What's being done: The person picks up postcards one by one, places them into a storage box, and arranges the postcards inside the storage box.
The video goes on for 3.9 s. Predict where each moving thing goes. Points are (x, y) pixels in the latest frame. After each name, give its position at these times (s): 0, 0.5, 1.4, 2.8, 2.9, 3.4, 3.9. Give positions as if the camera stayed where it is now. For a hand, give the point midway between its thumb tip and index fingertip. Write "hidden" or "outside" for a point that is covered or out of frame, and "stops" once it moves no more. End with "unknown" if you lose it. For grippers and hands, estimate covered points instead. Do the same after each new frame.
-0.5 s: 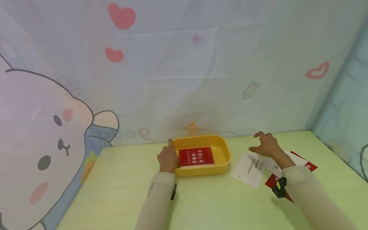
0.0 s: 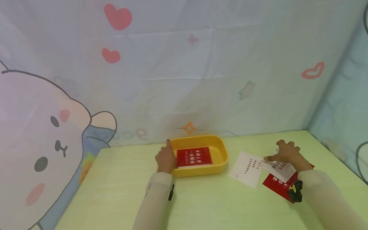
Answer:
white postcard with two text lines: (282, 166) (282, 166) (279, 164) (274, 163) (274, 162) (265, 155) hidden
right hand: (271, 149) (278, 155) (278, 156) (274, 148) (273, 147) (266, 140) unknown

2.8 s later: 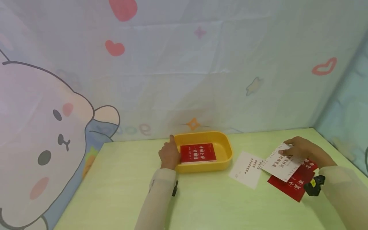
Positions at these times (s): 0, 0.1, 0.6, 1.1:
white postcard with two text lines: (282, 162) (281, 162) (273, 154) hidden
right hand: (280, 146) (279, 146) (272, 138) unknown

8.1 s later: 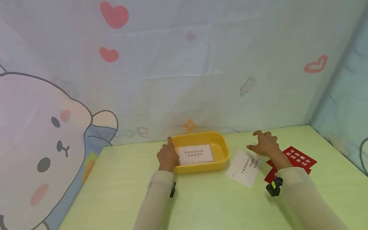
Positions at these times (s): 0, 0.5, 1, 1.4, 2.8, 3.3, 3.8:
red postcard with white text: (293, 161) (293, 161) (293, 161) (293, 161) (288, 161) (285, 161) (281, 160)

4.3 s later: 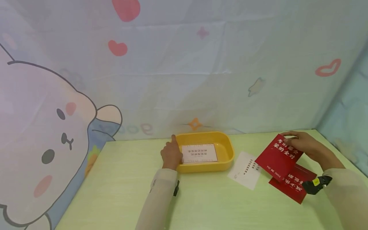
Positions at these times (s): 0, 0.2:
red postcard with white text: (279, 158) (270, 153)

